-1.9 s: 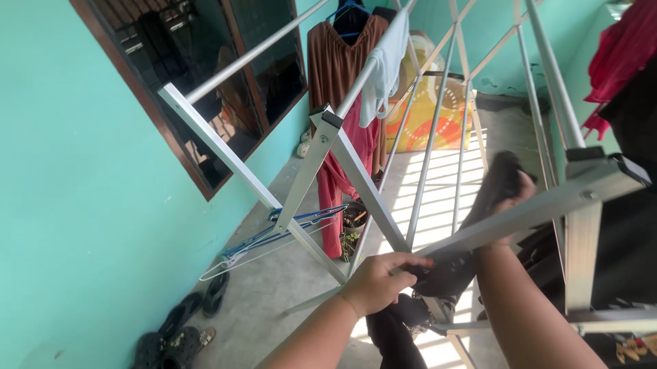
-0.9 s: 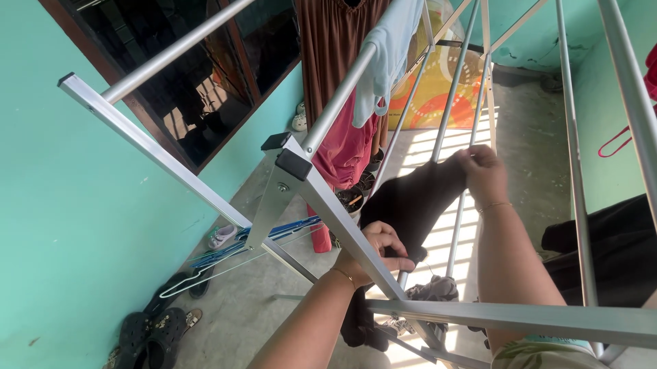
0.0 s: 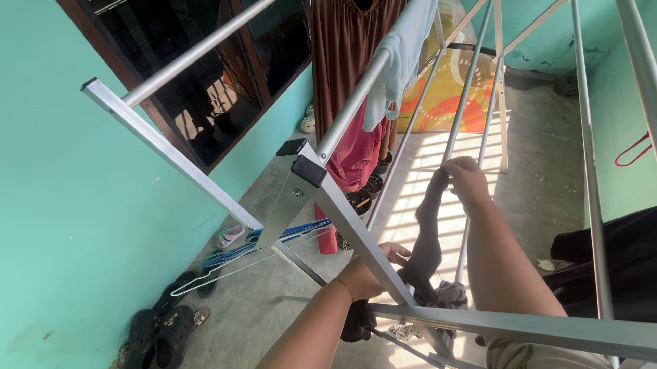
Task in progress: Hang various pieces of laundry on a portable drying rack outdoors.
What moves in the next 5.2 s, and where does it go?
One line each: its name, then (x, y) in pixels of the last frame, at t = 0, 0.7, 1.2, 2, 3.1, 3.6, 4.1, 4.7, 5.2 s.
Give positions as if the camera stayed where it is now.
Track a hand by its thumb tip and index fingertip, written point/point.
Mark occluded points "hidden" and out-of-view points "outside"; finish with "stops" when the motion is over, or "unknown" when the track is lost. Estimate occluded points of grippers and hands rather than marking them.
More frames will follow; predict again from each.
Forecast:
small black garment: (426, 236) (356, 272) stops
left hand: (410, 280)/(406, 258) (360, 268)/(353, 253) (350, 270)/(343, 257) (604, 367)/(577, 314) outside/(412, 337) outside/(315, 345) unknown
right hand: (447, 161)/(449, 164) (465, 168)/(466, 164) (482, 273)/(476, 250) outside outside outside unknown

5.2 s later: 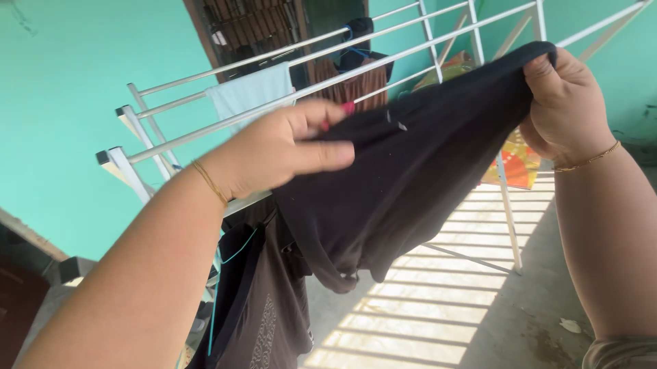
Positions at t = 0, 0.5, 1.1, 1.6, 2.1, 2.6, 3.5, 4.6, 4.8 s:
black camisole: (395, 174) (464, 258) (512, 134) (482, 127) (481, 125) (498, 111) (496, 110) (537, 80) (537, 80)
magenta top: (473, 121) (473, 121) (473, 121) (473, 121) (473, 121) (473, 121) (473, 121) (420, 127) (418, 124)
left hand: (339, 151)/(344, 128) (361, 219)/(342, 216) (484, 103)/(443, 97) (468, 81)/(449, 56) (462, 130)/(441, 115) (456, 118)/(452, 119) (460, 105)/(444, 93) (386, 126)/(373, 116) (373, 131)/(365, 125)
right hand: (538, 54)/(518, 59) (619, 149)/(623, 157) outside (541, 61)/(545, 38) (528, 87)/(529, 86) (571, 54)/(570, 57) (562, 44)/(569, 48) (439, 113)/(439, 112) (487, 61)/(482, 58)

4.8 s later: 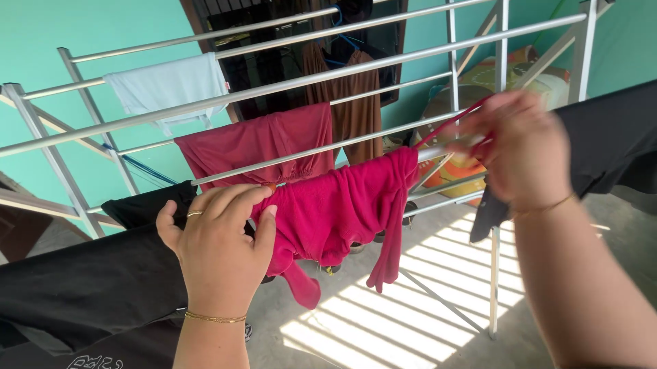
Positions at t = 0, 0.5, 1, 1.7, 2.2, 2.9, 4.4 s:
magenta top: (334, 215) (330, 222) (343, 211) (392, 192) (165, 266) hidden hidden
left hand: (271, 207)/(264, 195) (255, 219)/(243, 205) (241, 209)/(236, 210) (249, 200)/(235, 197) (31, 321)/outside outside outside
right hand: (493, 117)/(485, 112) (440, 114)/(453, 109) (453, 150)/(451, 155) (485, 113)/(494, 103) (221, 323)/(195, 308) outside outside

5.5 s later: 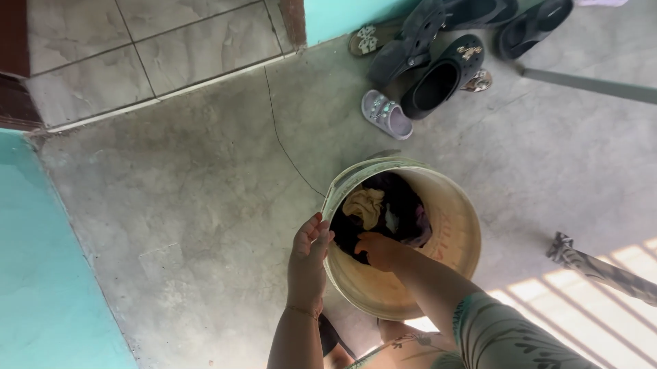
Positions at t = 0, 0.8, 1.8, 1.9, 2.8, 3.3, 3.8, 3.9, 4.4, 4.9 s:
black shorts: (354, 238) (468, 243) outside outside hidden hidden hidden hidden hidden hidden
gray underwear: (390, 217) (423, 248) (369, 283) (383, 283) (412, 294) (412, 294) hidden hidden hidden hidden
left hand: (322, 230)/(319, 217) (403, 308)/(373, 263) (430, 348)/(403, 332) (465, 365)/(430, 344) unknown
right hand: (371, 256)/(358, 249) (486, 269)/(483, 258) outside/(656, 271) outside unknown

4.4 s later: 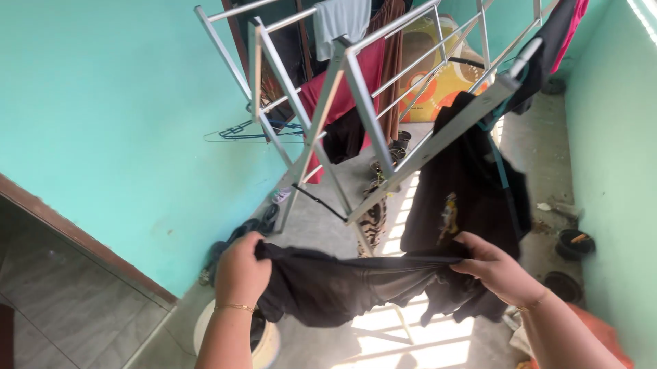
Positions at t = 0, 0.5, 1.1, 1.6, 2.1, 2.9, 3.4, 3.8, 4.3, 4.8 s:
black shorts: (354, 282) (477, 237) (347, 210) (296, 129) (316, 83) (312, 43) (305, 78) (292, 119) (285, 96) (285, 96)
left hand: (266, 261)/(267, 241) (336, 234)/(384, 241) (254, 219)/(261, 209) (249, 174)/(232, 144) (239, 79)/(233, 70) (213, 45)/(126, 25) (224, 68)/(198, 52) (239, 127)/(240, 127) (238, 163)/(236, 164) (181, 269)/(181, 267)
right hand: (457, 264)/(448, 244) (603, 205)/(598, 189) (442, 188)/(440, 175) (414, 105)/(422, 96) outside unknown

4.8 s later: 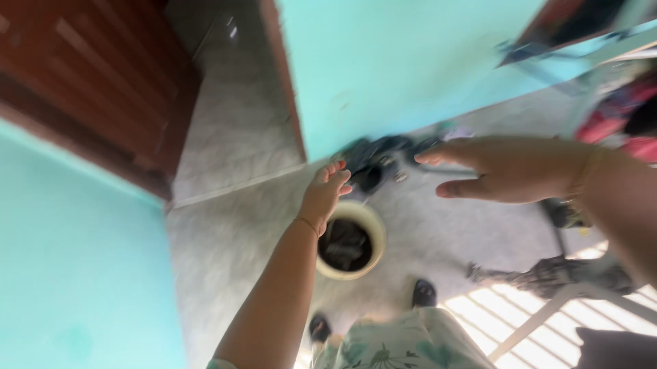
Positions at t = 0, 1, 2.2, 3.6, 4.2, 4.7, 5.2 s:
gray underwear: (347, 244) (327, 222) (303, 218) (271, 231) (300, 345) outside outside
purple-blue underwear: hidden hidden (339, 255) (393, 150) (449, 307) outside outside
left hand: (346, 169)/(342, 160) (309, 215)/(305, 213) (306, 228)/(303, 229) (290, 153)/(285, 143) (357, 241)/(388, 260) (573, 322)/(566, 323) outside
right hand: (439, 191)/(424, 155) (334, 244)/(334, 240) (339, 255)/(339, 257) (584, 89)/(587, 64) outside/(654, 292) outside outside

